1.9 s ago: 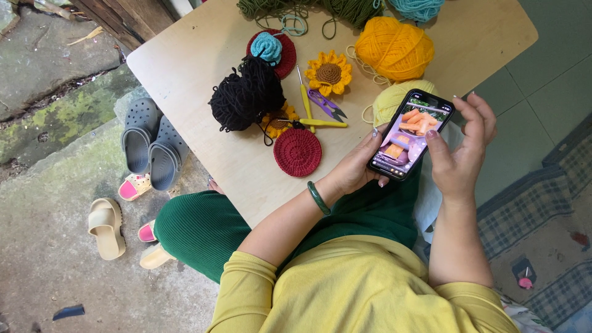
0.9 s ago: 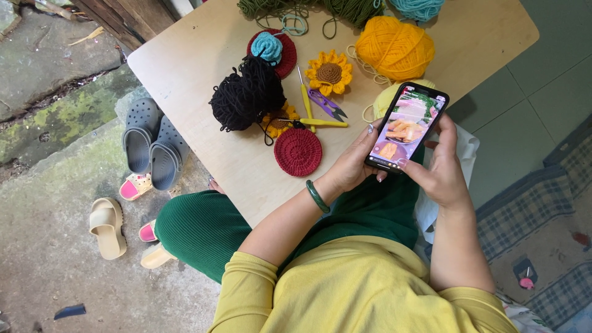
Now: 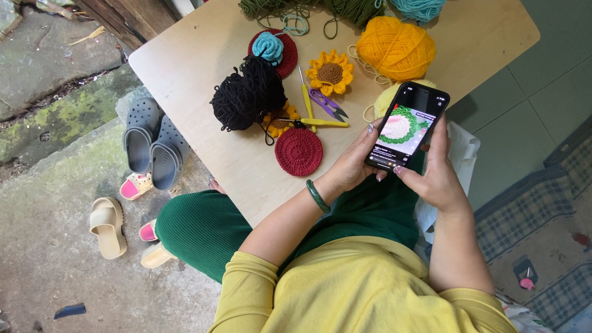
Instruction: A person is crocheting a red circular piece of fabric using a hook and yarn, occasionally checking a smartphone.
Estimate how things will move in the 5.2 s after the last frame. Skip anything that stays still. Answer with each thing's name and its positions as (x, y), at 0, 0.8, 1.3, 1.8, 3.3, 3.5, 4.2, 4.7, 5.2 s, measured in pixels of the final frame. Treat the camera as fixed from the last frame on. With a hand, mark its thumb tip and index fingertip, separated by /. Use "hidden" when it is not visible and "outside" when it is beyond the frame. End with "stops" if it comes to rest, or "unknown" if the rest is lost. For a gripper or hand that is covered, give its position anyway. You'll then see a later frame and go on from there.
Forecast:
black smartphone: (407, 127) (407, 126) (406, 126) (407, 128) (406, 185) (395, 195) (408, 186) (349, 186) hidden
left hand: (373, 127)/(392, 115) (367, 127)/(392, 115) (368, 125)/(392, 113) (370, 124)/(394, 112) (388, 183)/(396, 174) (378, 191)/(386, 184) (378, 185)/(387, 184) (356, 181)/(361, 182) (326, 183)/(332, 183)
right hand: (391, 169)/(437, 108) (382, 163)/(436, 105) (429, 141)/(431, 100) (457, 143)/(432, 102) (430, 171)/(426, 172) (418, 182)/(414, 182) (429, 171)/(424, 172) (373, 161)/(370, 163) (375, 149)/(378, 163)

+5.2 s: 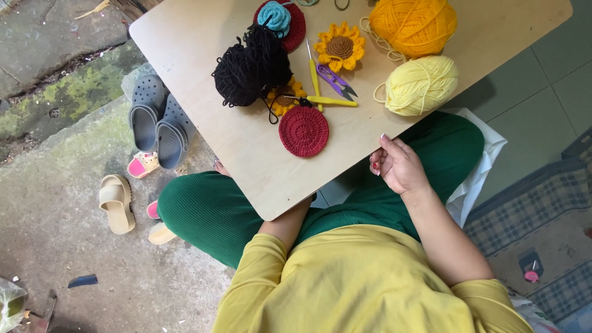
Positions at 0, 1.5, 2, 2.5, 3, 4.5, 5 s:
red crocheted circle: (303, 131) (303, 131) (303, 131) (303, 131) (303, 131) (314, 156) (306, 154)
yellow-handled crochet hook: (324, 100) (324, 100) (324, 100) (324, 100) (324, 100) (340, 130) (350, 128)
left hand: (331, 169)/(336, 169) (333, 175)/(337, 172) (347, 174)/(349, 170) (351, 231)/(354, 209) (288, 111)/(289, 104) (308, 137)/(308, 137) (316, 143)/(315, 114)
right hand: (383, 135)/(385, 150) (381, 135)/(381, 148) (382, 141)/(381, 149) (412, 157)/(410, 153) (325, 129)/(329, 127) (336, 152)/(341, 128) (343, 130)/(335, 116)

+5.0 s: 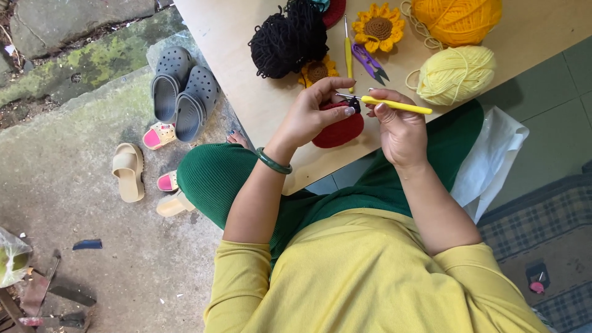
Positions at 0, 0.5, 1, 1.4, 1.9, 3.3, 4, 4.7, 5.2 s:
red crocheted circle: (338, 126) (334, 123) (350, 136) (370, 144) (378, 155) (367, 146) (371, 152) (370, 136) (371, 132)
yellow-handled crochet hook: (386, 104) (404, 116) (390, 117) (410, 116) (414, 123) (404, 126) (401, 116) (403, 96) (411, 97)
black yarn strand: hidden hidden hidden (340, 91) (315, 81) (286, 93) (307, 99) (307, 96) (312, 97)
left hand: (351, 114)/(355, 83) (350, 106)/(354, 93) (361, 111)/(362, 98) (321, 71)/(319, 72) (252, 47)/(257, 51) (342, 102)/(346, 88) (361, 127)/(360, 121) (348, 112)/(351, 101) (346, 101)/(365, 91)
right hand: (380, 103)/(374, 89) (389, 114)/(385, 104) (351, 119)/(355, 115) (376, 124)/(377, 119) (383, 133)/(384, 136) (375, 139)/(376, 133) (372, 129)/(369, 123) (376, 107)/(372, 105) (382, 109)/(379, 102)

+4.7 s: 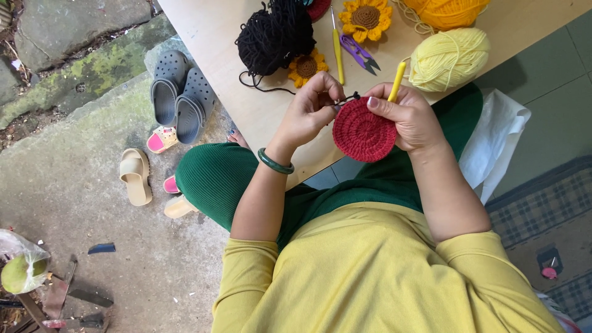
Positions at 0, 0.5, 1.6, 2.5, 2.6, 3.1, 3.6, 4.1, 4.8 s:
red crocheted circle: (364, 130) (366, 125) (353, 130) (345, 130) (344, 130) (344, 131) (344, 133) (343, 134) (349, 136)
yellow-handled crochet hook: (395, 87) (404, 87) (393, 95) (429, 99) (438, 109) (404, 127) (402, 126) (398, 131) (387, 134)
black yarn strand: (296, 93) (300, 94) (303, 94) (301, 96) (300, 96) (300, 97) (301, 97) (304, 99) (308, 103)
left hand: (338, 107)/(340, 95) (335, 95)/(353, 84) (361, 112)/(362, 85) (359, 111)/(359, 86) (358, 109)/(358, 83) (358, 111)/(359, 90) (360, 110)/(360, 92) (355, 109)/(359, 93) (363, 114)/(359, 86)
right hand: (366, 100)/(363, 98) (373, 102)/(370, 94) (366, 94)/(364, 90) (419, 80)/(389, 92) (456, 93)/(407, 95) (387, 116)/(383, 112) (386, 114)/(381, 112) (376, 120)/(376, 115) (365, 121)/(368, 113)

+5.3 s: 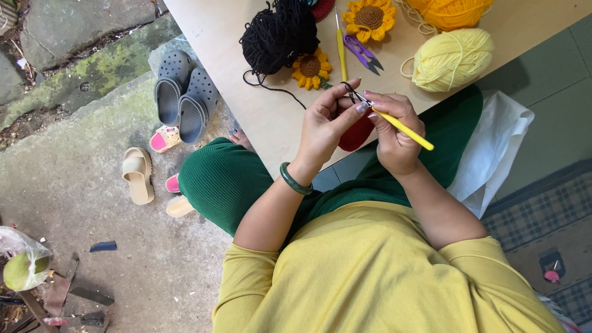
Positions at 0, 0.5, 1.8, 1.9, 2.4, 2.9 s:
red crocheted circle: (356, 130) (361, 128) (370, 129) (368, 130) (364, 133) (368, 130)
yellow-handled crochet hook: (395, 123) (401, 117) (410, 117) (408, 119) (401, 118) (411, 112)
black yarn strand: (306, 107) (335, 80) (333, 76) stops
left hand: (364, 107)/(356, 80) (355, 100)/(350, 72) (356, 107)/(330, 60) (364, 111)/(328, 58) (365, 112)/(322, 57) (355, 103)/(328, 59)
right hand: (372, 111)/(371, 105) (379, 107)/(379, 101) (385, 108)/(388, 99) (383, 110)/(385, 102) (376, 111)/(378, 102) (385, 106)/(389, 99)

